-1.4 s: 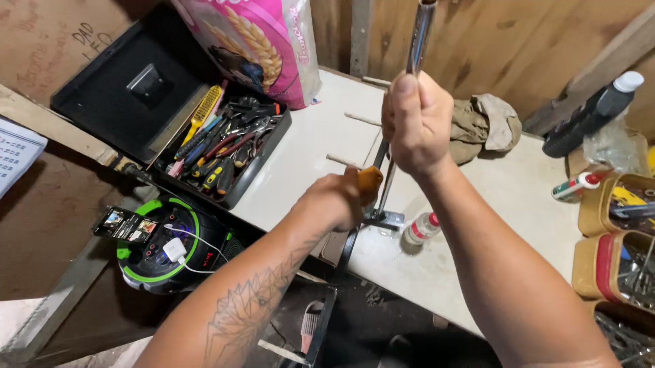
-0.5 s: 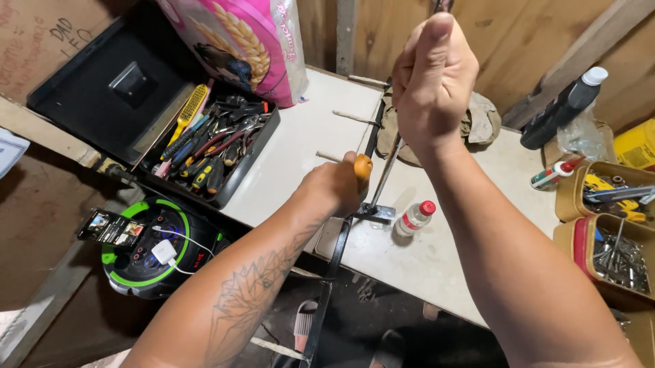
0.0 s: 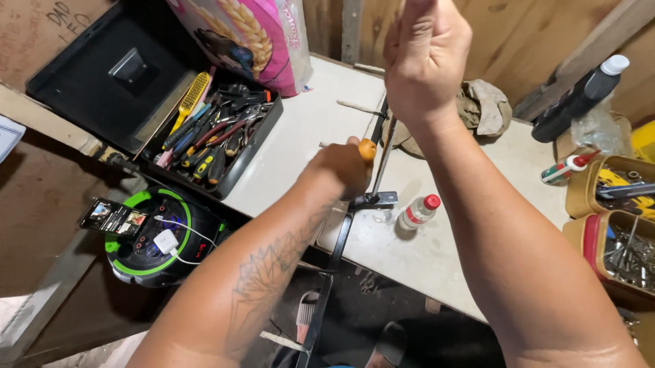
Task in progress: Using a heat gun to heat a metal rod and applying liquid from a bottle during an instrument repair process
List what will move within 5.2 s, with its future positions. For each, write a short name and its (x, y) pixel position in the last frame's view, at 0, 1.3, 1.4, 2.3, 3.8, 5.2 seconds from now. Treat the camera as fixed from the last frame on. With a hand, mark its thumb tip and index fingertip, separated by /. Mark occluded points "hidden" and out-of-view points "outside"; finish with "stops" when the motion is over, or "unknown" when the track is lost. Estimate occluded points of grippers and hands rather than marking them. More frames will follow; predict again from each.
long chrome metal rod: (393, 125) (386, 83) (385, 81) (383, 79) (390, 76) (381, 132)
small clear bottle with red cap: (418, 213) (418, 213) (418, 213) (419, 211) (393, 206) (417, 217)
left hand: (367, 169)/(352, 156) (393, 151)/(358, 146) (395, 149)/(359, 145) (382, 148)/(355, 147) (383, 152)/(356, 148) (361, 178)/(341, 153)
right hand: outside/(404, 45) (383, 112)/(377, 86) (383, 116)/(376, 93) (407, 229)/(424, 200) (392, 229)/(397, 197) outside/(375, 36)

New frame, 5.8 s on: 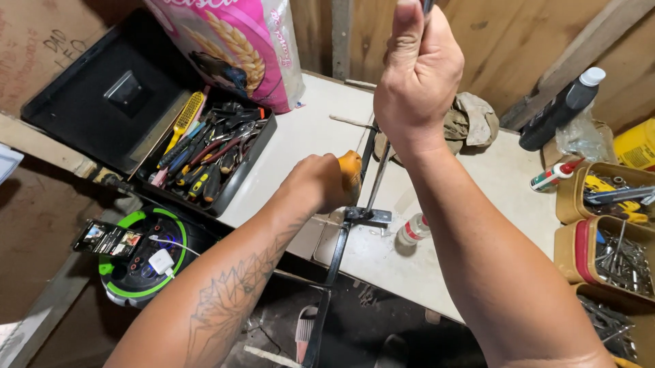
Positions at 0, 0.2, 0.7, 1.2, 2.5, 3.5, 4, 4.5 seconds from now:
orange heat gun: (350, 170) (352, 170) (361, 173) (356, 174) (358, 169) stops
left hand: (349, 192)/(331, 185) (353, 190)/(331, 175) (358, 194)/(342, 174) (364, 188)/(334, 155) (342, 188)/(338, 170) (353, 185)/(351, 172) stops
right hand: (410, 9)/(405, 53) (432, 12)/(415, 48) (406, 25)/(401, 62) (404, 33)/(397, 69) (414, 41)/(400, 77) (411, 46)/(397, 83) (407, 49)/(398, 88) (407, 49)/(398, 91)

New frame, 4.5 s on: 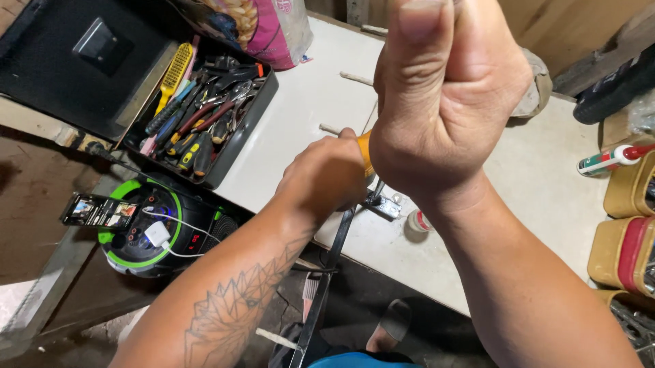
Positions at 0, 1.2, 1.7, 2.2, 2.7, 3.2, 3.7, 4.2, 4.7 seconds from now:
orange heat gun: (364, 152) (366, 159) (363, 161) (366, 159) (371, 157) (356, 163) (358, 161) (354, 157) (369, 162)
long chrome metal rod: (380, 187) (389, 182) (388, 177) (393, 173) (402, 177) (364, 149) (383, 120) (401, 118) (420, 122)
left hand: (350, 180)/(349, 159) (347, 188)/(345, 162) (339, 194)/(337, 155) (345, 191)/(346, 169) (352, 181)/(353, 164) (355, 184)/(338, 171) (345, 190)/(338, 164) (337, 192)/(334, 157) (350, 199)/(350, 157)
right hand: (428, 4)/(410, 74) (448, 4)/(420, 70) outside/(417, 66) (471, 5)/(429, 71) (480, 8)/(440, 69) outside/(394, 78) outside/(391, 52) (417, 9)/(405, 54) (433, 24)/(415, 63)

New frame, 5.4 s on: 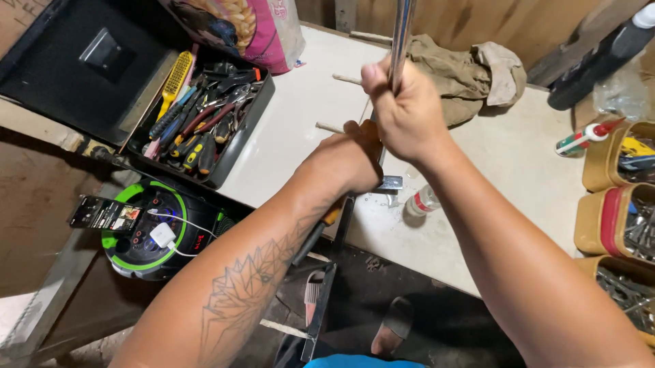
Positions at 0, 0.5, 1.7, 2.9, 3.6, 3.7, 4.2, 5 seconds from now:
orange heat gun: (357, 164) (355, 207) (361, 189) (356, 189) (354, 190) (354, 190) (359, 190) (372, 155)
long chrome metal rod: (397, 66) (407, 76) (417, 56) (393, 66) (385, 64) (386, 64) (403, 62) (435, 43)
small clear bottle with red cap: (422, 201) (422, 201) (431, 196) (326, 194) (327, 165) (322, 152) (313, 147) (313, 147)
left hand: (369, 166)/(374, 141) (392, 178)/(366, 155) (446, 217)/(434, 188) (331, 202)/(333, 188) (327, 181)/(320, 157) (326, 167)/(317, 143) (305, 167)/(283, 137) (358, 181)/(370, 164)
right hand: (368, 68)/(376, 96) (349, 129)/(352, 124) (355, 133)/(353, 131) (354, 134)/(351, 132) (351, 136)/(347, 134) (351, 136)/(349, 134) (357, 136)/(354, 135) (437, 30)/(407, 81)

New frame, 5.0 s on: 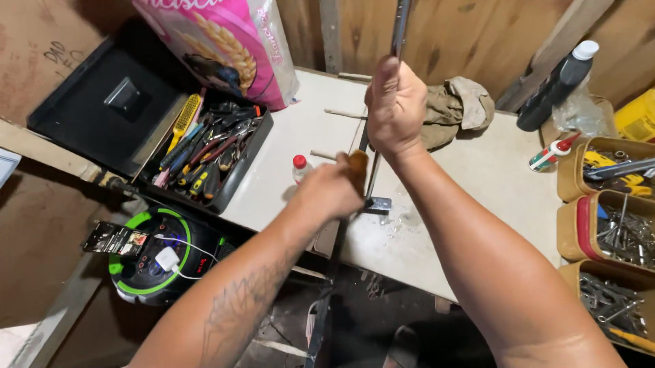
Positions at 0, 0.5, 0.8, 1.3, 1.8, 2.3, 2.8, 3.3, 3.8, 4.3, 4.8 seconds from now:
orange heat gun: (356, 169) (364, 158) (351, 159) (354, 157) (355, 154) (356, 152) (357, 150) (356, 150) (357, 152) stops
long chrome metal rod: (392, 72) (378, 149) (372, 161) (375, 158) (377, 156) (377, 161) (383, 121) (386, 117) (386, 115) (386, 112) (400, 105)
left hand: (344, 191)/(355, 177) (370, 162)/(359, 191) (356, 172)/(338, 166) (333, 183)/(343, 172) (342, 183)/(342, 167) (345, 178)/(342, 165) (348, 182)/(348, 163) (354, 169)/(342, 155) (353, 174)/(342, 157) (352, 172)/(342, 158) (358, 167)/(351, 159)
right hand: (389, 62)/(376, 102) (388, 63)/(373, 105) (376, 72)/(368, 116) (375, 72)/(369, 115) (378, 70)/(371, 115) (366, 78)/(375, 113) (360, 125)/(345, 137) (361, 125)/(343, 136) (363, 127)/(344, 138) (361, 127)/(343, 139) (369, 128)/(350, 138)

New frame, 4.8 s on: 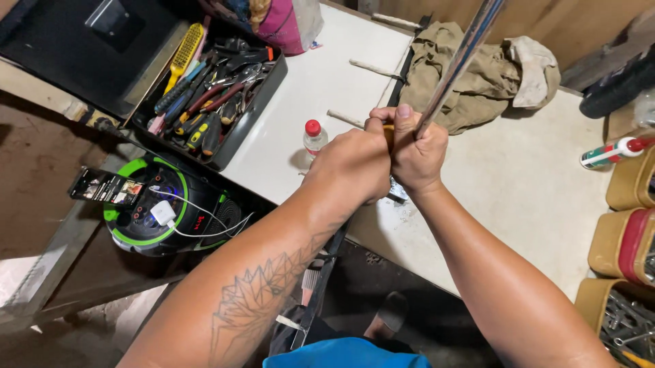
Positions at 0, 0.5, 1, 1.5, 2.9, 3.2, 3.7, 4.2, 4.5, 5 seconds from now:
orange heat gun: (388, 132) (386, 132) (382, 137) (358, 189) (356, 181) (357, 179) (357, 182) (359, 180) (366, 179) (375, 157)
long chrome metal rod: (450, 78) (448, 68) (449, 56) (427, 49) (426, 60) (423, 55) (424, 55) (432, 50) (435, 62) (452, 74)
small clear bottle with red cap: (315, 140) (315, 140) (315, 140) (315, 140) (304, 174) (306, 173) (307, 146) stops
left hand: (381, 154)/(373, 138) (382, 158)/(370, 128) (383, 160)/(368, 141) (390, 169)/(363, 143) (317, 173)/(321, 162) (320, 168)/(324, 163) (315, 164)/(307, 136) (285, 159)/(277, 142) (398, 189)/(368, 155) (374, 187)/(356, 153)
right hand: (403, 102)/(375, 112) (399, 98)/(373, 110) (394, 97)/(369, 109) (373, 114)/(360, 110) (372, 114)/(361, 114) (373, 114)/(361, 113) (375, 114)/(363, 114) (379, 113)/(367, 114) (380, 114)/(369, 114) (391, 114)/(377, 118)

